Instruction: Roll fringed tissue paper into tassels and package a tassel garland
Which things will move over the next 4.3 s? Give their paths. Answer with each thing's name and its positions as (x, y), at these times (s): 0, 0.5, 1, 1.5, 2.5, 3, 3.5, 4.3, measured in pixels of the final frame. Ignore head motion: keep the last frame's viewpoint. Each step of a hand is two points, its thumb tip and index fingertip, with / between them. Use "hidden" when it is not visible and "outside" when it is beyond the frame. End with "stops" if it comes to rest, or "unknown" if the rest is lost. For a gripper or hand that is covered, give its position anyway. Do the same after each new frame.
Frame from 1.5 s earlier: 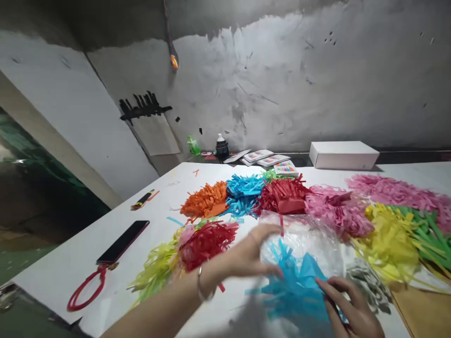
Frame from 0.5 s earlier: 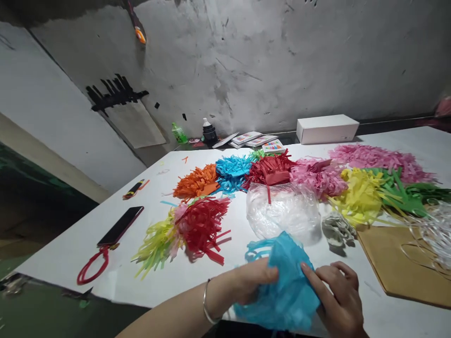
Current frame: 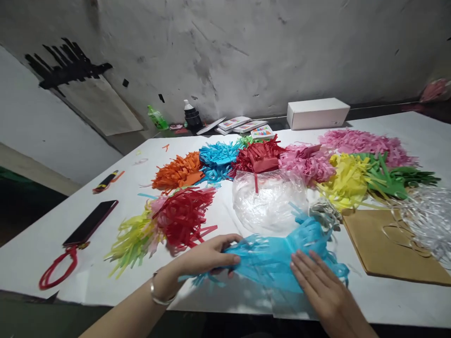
blue fringed tissue sheet: (275, 260) (267, 259) (267, 260) (267, 258) (269, 261) (263, 260) (265, 250) (263, 249)
left hand: (244, 260)/(248, 250) (262, 296)/(265, 282) (252, 286)/(259, 283) (257, 287)/(261, 279) (255, 279)/(263, 277) (249, 282)/(260, 274) (253, 245)/(248, 256) (257, 258)/(261, 263)
right hand: (317, 285)/(291, 268) (288, 289)/(278, 270) (290, 288)/(281, 283) (289, 284)/(281, 280) (286, 284)/(286, 286) (279, 276)/(269, 275) (276, 245)/(281, 255) (271, 261)/(265, 259)

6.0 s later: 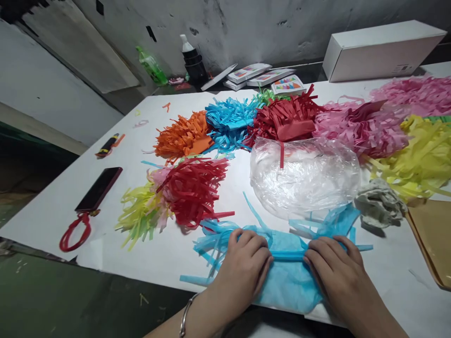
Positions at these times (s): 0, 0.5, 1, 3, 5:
blue fringed tissue sheet: (288, 252) (282, 253) (284, 258) (291, 235) hidden
left hand: (272, 256)/(272, 262) (281, 257)/(279, 259) (281, 258)/(278, 267) (276, 262)/(284, 244) (276, 178)/(278, 181)
right hand: (311, 258)/(303, 259) (295, 261)/(288, 264) (303, 267)/(289, 266) (355, 252)/(313, 237) unknown

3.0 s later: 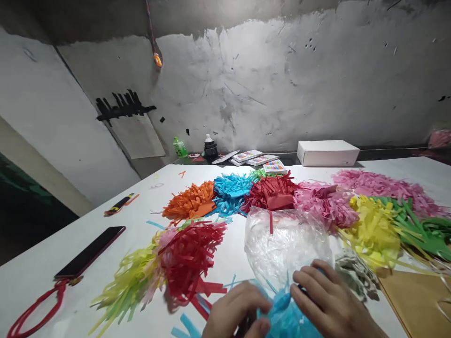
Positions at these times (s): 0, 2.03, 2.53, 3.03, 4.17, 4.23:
blue fringed tissue sheet: (280, 303) hidden hidden hidden (275, 317) (275, 318)
left hand: (266, 324)/(273, 310) (267, 243)/(269, 246) (281, 238)/(281, 231) (281, 232)/(278, 232) (283, 283)/(282, 278) (282, 284)/(282, 279)

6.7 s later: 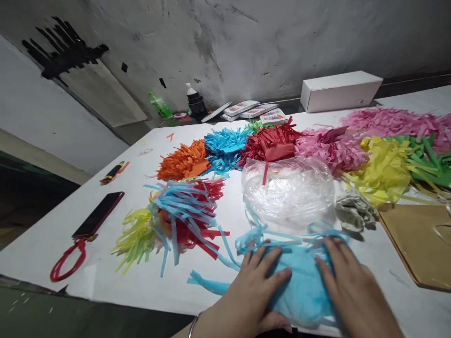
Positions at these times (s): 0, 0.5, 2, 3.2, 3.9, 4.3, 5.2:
blue fringed tissue sheet: (300, 280) (288, 267) (278, 257) (276, 251) (274, 260) (272, 259) (274, 266)
left hand: outside/(292, 272) (267, 290)/(281, 276) (264, 271)/(271, 283) (275, 260)/(269, 255) (268, 276)/(275, 280) (259, 261)/(260, 271) (269, 274)/(272, 282)
right hand: (325, 263)/(322, 241) (306, 306)/(296, 291) (302, 273)/(295, 274) (295, 277)/(285, 273) (295, 275)/(288, 279) (293, 254)/(295, 263) (309, 289)/(292, 285)

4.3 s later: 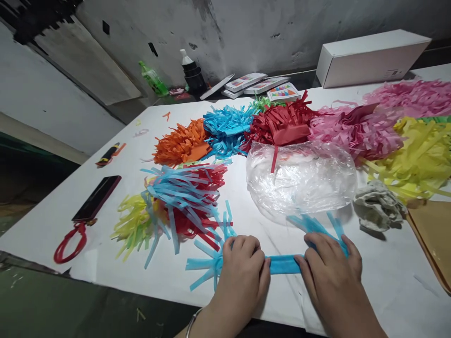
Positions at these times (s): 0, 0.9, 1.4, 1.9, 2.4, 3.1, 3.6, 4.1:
blue fringed tissue sheet: (283, 265) (289, 275) (288, 271) (280, 274) (291, 275) (288, 274) (300, 294) (295, 244)
left hand: (264, 256)/(265, 267) (275, 272)/(278, 281) (269, 261)/(272, 267) (274, 271)/(277, 279) (273, 268)/(276, 276) (281, 271)/(284, 279) (319, 293)/(295, 275) (310, 207)/(296, 215)
right hand: (304, 252)/(304, 261) (322, 295)/(301, 286) (312, 277)/(301, 271) (296, 279)/(286, 285) (314, 272)/(306, 277) (306, 277)/(295, 281) unknown

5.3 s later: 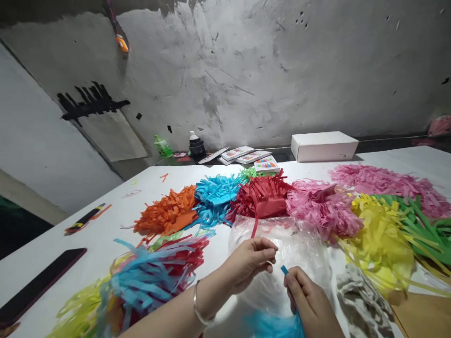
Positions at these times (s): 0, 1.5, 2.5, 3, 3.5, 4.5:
blue fringed tissue sheet: (282, 315) outside outside outside (165, 296) (155, 291)
crumpled grey cloth: (364, 302) (364, 302) (364, 302) (364, 302) (364, 302) (362, 314)
left hand: (281, 252)/(278, 255) outside/(259, 330) (251, 326)/outside (257, 327)/outside (110, 274)/(121, 269) (352, 326)/(361, 313)
right hand: (287, 273)/(286, 293) outside outside outside outside/(263, 334) (360, 322)/(364, 331)

